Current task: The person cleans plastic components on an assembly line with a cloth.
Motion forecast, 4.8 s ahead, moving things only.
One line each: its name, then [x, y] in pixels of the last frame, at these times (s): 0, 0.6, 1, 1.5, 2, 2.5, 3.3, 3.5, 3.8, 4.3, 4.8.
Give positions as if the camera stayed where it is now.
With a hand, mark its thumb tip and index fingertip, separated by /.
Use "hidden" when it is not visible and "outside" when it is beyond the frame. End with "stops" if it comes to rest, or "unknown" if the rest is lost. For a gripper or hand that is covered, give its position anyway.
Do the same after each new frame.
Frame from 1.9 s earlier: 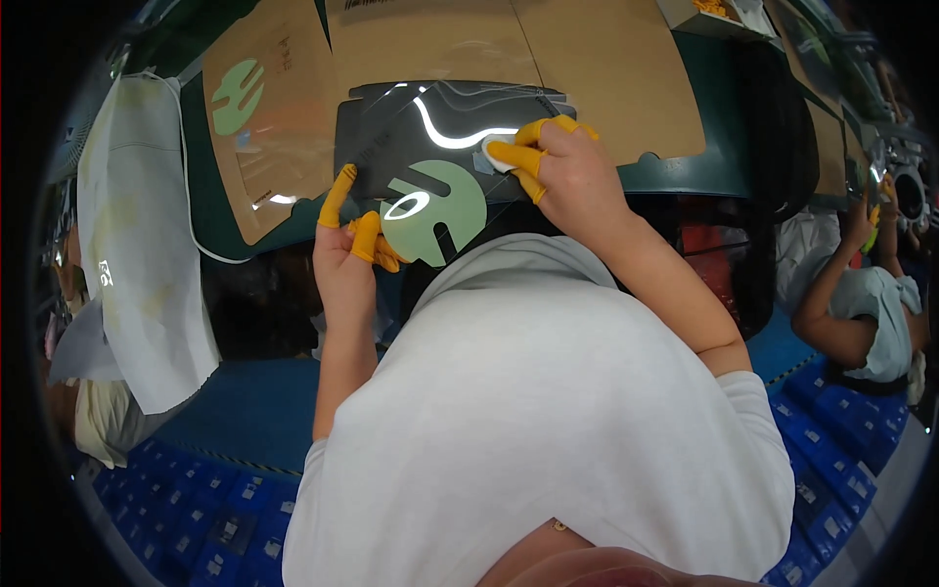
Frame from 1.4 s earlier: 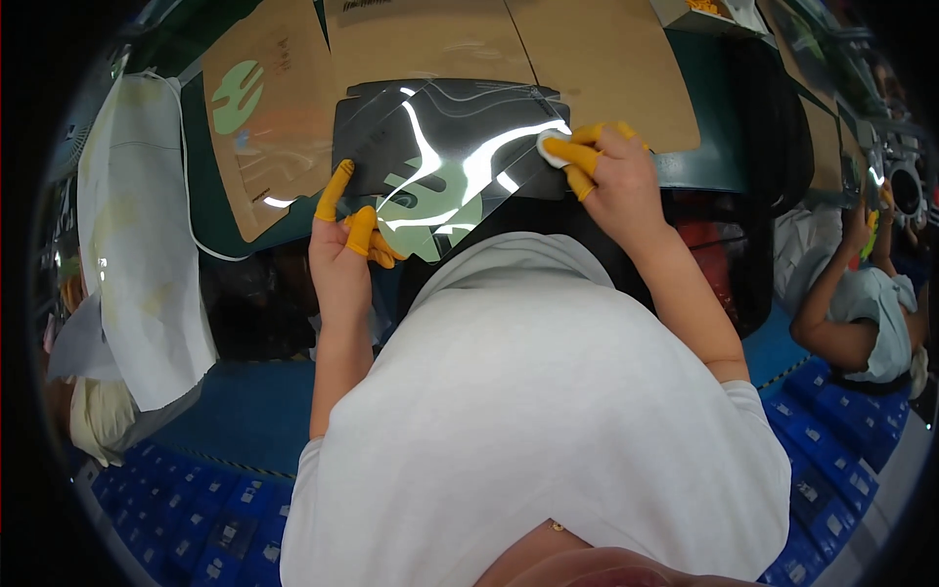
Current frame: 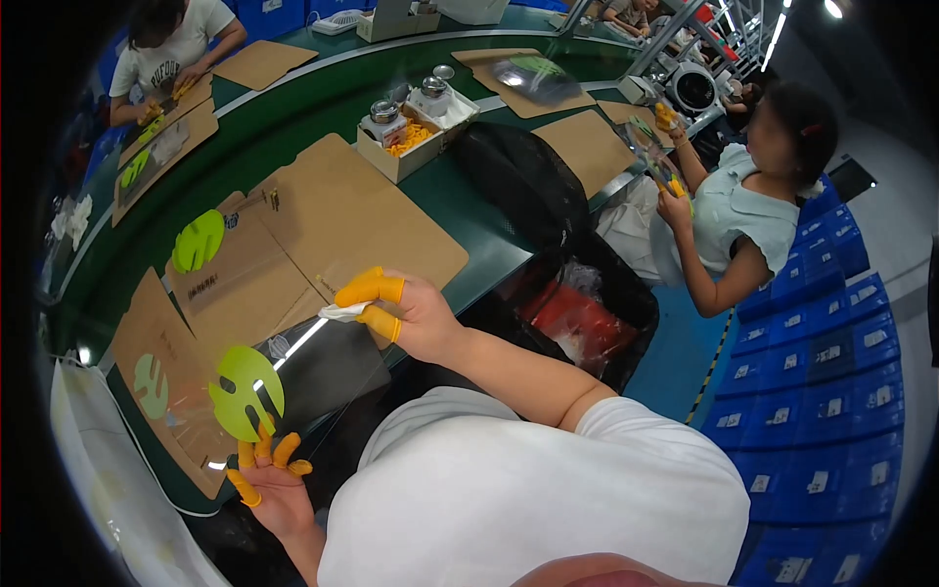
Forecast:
white cleaning cloth: [342, 311] [382, 272] [387, 268] [383, 263] [377, 269] [379, 269] [407, 130] [387, 173] [360, 244] [329, 360] [303, 382]
left hand: [243, 463]/[243, 424] [272, 450]/[277, 428] [277, 447]/[274, 424] unknown
right hand: [364, 313]/[347, 302] [392, 269]/[381, 255] [399, 260]/[389, 249] [395, 255]/[385, 244] [386, 265]/[378, 252] [388, 265]/[381, 252] [414, 136]/[417, 119] [400, 97]/[397, 87] [394, 108]/[393, 99] [353, 361]/[347, 352] [328, 382]/[319, 376]

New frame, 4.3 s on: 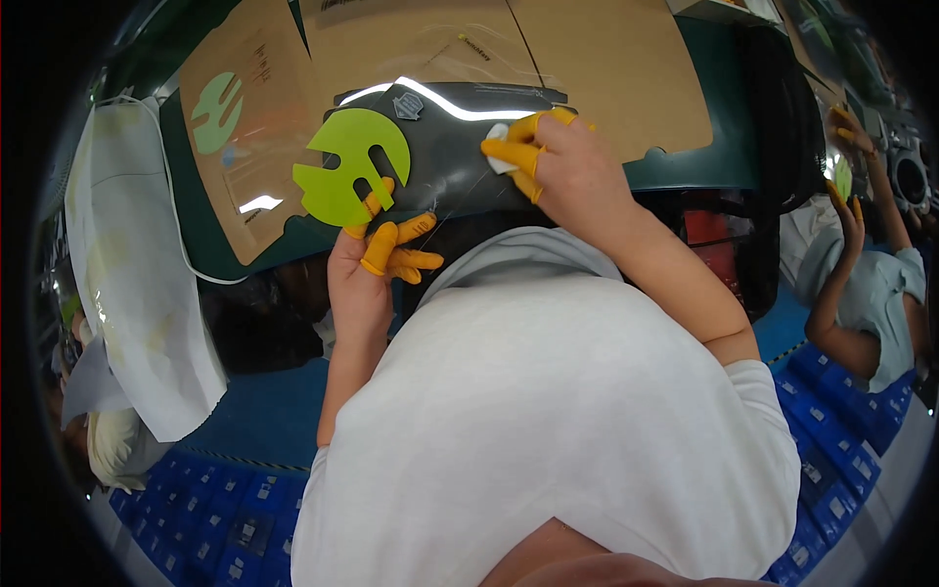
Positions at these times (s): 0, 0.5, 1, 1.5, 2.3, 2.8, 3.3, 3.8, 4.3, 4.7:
white cleaning cloth: [497, 147] [448, 158] [488, 110] [450, 131] [439, 117] [424, 141] [469, 53] [399, 128] [416, 85] [425, 134]
clear plastic panel with green logo: [430, 139] [430, 134] [433, 157] [432, 163] [431, 158] [434, 155] [437, 149] [433, 157] stops
left hand: [387, 226]/[390, 190] [388, 225]/[387, 189] [394, 253]/[391, 216] [397, 255]/[400, 223] [397, 254]/[398, 218] [400, 252]/[405, 216] [399, 246]/[397, 210] [391, 247]/[394, 215] [391, 253]/[395, 218] [385, 254]/[399, 226]
right hand: [528, 164]/[527, 150] [484, 173]/[475, 160] [508, 135]/[495, 112] [485, 119]/[478, 108] [470, 134]/[462, 126] [457, 148]/[443, 135] [488, 70]/[481, 56] [443, 110]/[429, 97] [444, 87]/[433, 79] [451, 144]/[439, 127]

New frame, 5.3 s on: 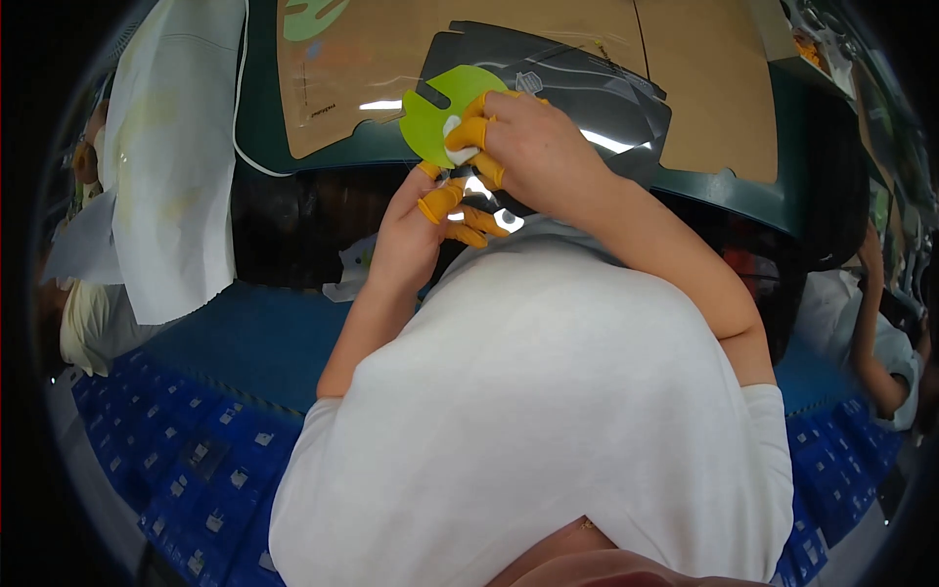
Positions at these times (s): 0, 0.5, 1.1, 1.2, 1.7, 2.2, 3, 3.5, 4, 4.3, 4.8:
white cleaning cloth: [455, 141] [629, 144] [728, 115] [729, 107] [727, 111] [724, 111] [731, 113] [732, 111] [823, 20] [812, 13] [477, 146]
clear plastic panel with green logo: [528, 107] [526, 107] [530, 77] [533, 66] outside outside outside outside outside hidden hidden
clear plastic panel with green logo: [340, 59] [340, 59] [340, 59] [340, 59] [340, 59] [340, 59] [339, 39] hidden [565, 118] [535, 127] [530, 120]
left hand: [444, 174]/[471, 156] [434, 182]/[454, 147] [406, 165]/[422, 125] [414, 162]/[435, 125] outside outside outside unknown
right hand: [489, 154]/[475, 140] [654, 166]/[643, 148] [741, 134]/[743, 117] stops

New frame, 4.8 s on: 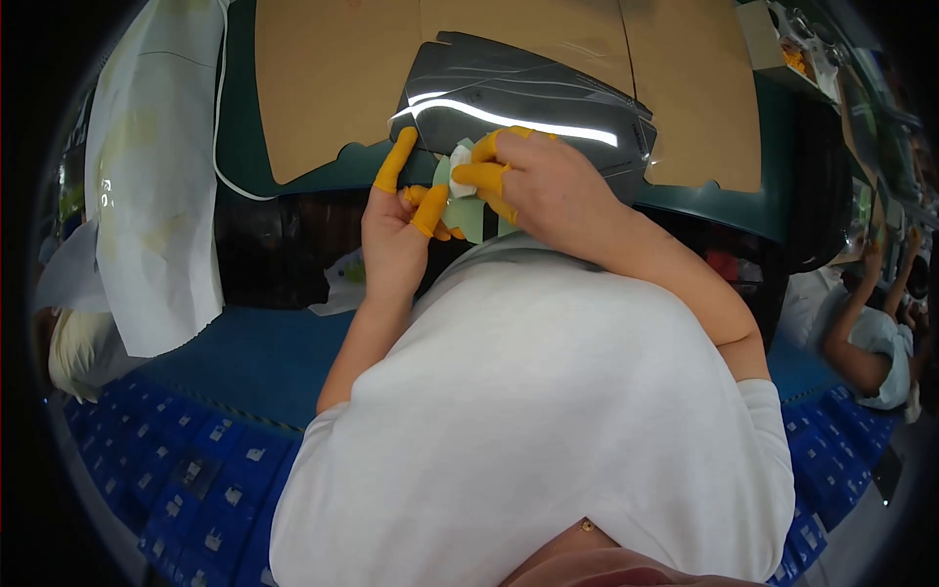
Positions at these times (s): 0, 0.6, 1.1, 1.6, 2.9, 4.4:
white cleaning cloth: [461, 169] [445, 97] [533, 175] [661, 127] [615, 87] [448, 178]
clear plastic panel with green logo: [514, 139] [515, 155] [518, 148] [529, 155] [508, 149] [507, 144]
left hand: [446, 190]/[412, 143] [440, 192]/[402, 148] [438, 189]/[400, 148] [394, 202]/[375, 161] [415, 207]/[432, 193] [410, 201]/[430, 184]
right hand: [505, 177]/[492, 160] [483, 125]/[461, 114] [572, 201]/[556, 184] [677, 152]/[677, 131] [630, 112]/[626, 87] [492, 194]/[478, 179]

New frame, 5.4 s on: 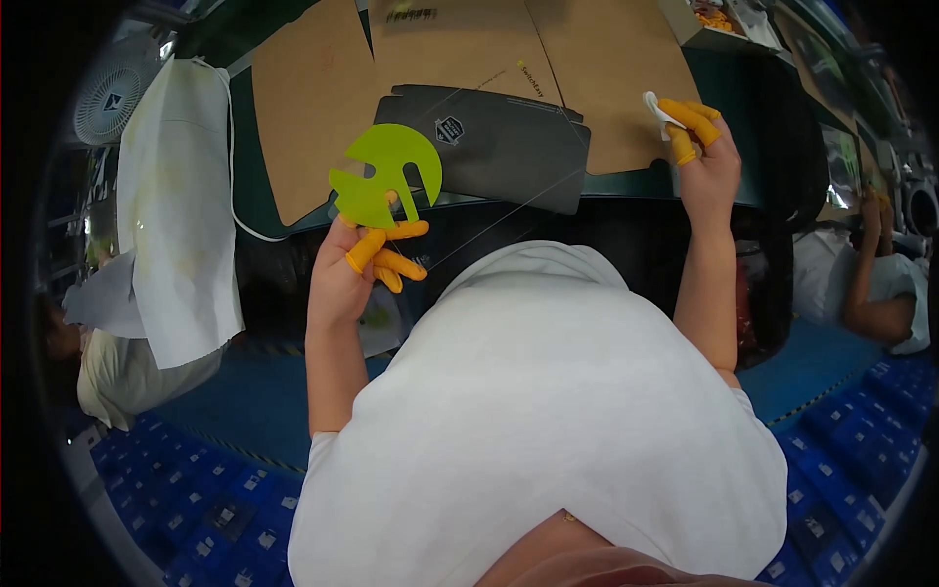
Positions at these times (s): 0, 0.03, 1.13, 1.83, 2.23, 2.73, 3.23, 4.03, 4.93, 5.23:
white cleaning cloth: [657, 112] [658, 110] [637, 83] [626, 93] [624, 93] [633, 91] [635, 88] [644, 86] [663, 97] [668, 91]
clear plastic panel with green logo: [462, 158] [462, 158] [397, 54] [464, 7] [459, 8] outside stops
left hand: [375, 224]/[384, 191] [374, 222]/[383, 188] [317, 122]/[326, 101] outside outside [379, 3]/outside [293, 113]/[273, 69] [228, 234]/[194, 203] [154, 323]/[147, 308] [184, 218]/[175, 216]
right hand: [674, 128]/[671, 108] [674, 128]/[672, 107] [651, 101]/[646, 82] [638, 114]/[637, 99] [633, 114]/[632, 97] [643, 110]/[642, 94] [646, 106]/[644, 89] [657, 102]/[656, 85] [674, 94]/[671, 75] [680, 93]/[676, 74]

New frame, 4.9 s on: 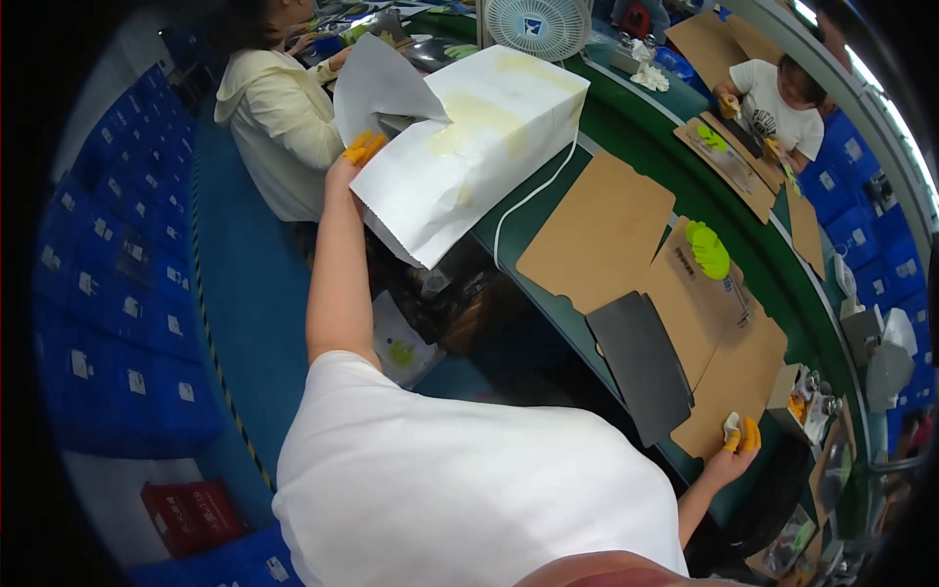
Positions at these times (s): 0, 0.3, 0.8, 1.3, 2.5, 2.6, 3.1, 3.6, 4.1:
white cleaning cloth: [731, 430] [735, 429] [744, 422] [747, 421] [737, 426] [736, 427] [734, 427] [725, 412] [728, 421]
left hand: [355, 143]/[363, 129] [455, 146]/[450, 134] [493, 141]/[472, 129] [491, 124]/[457, 123] [419, 116]/[400, 120] [411, 118]/[398, 119] [397, 124]/[400, 128] [425, 117]/[449, 129] [463, 174]/[483, 194]

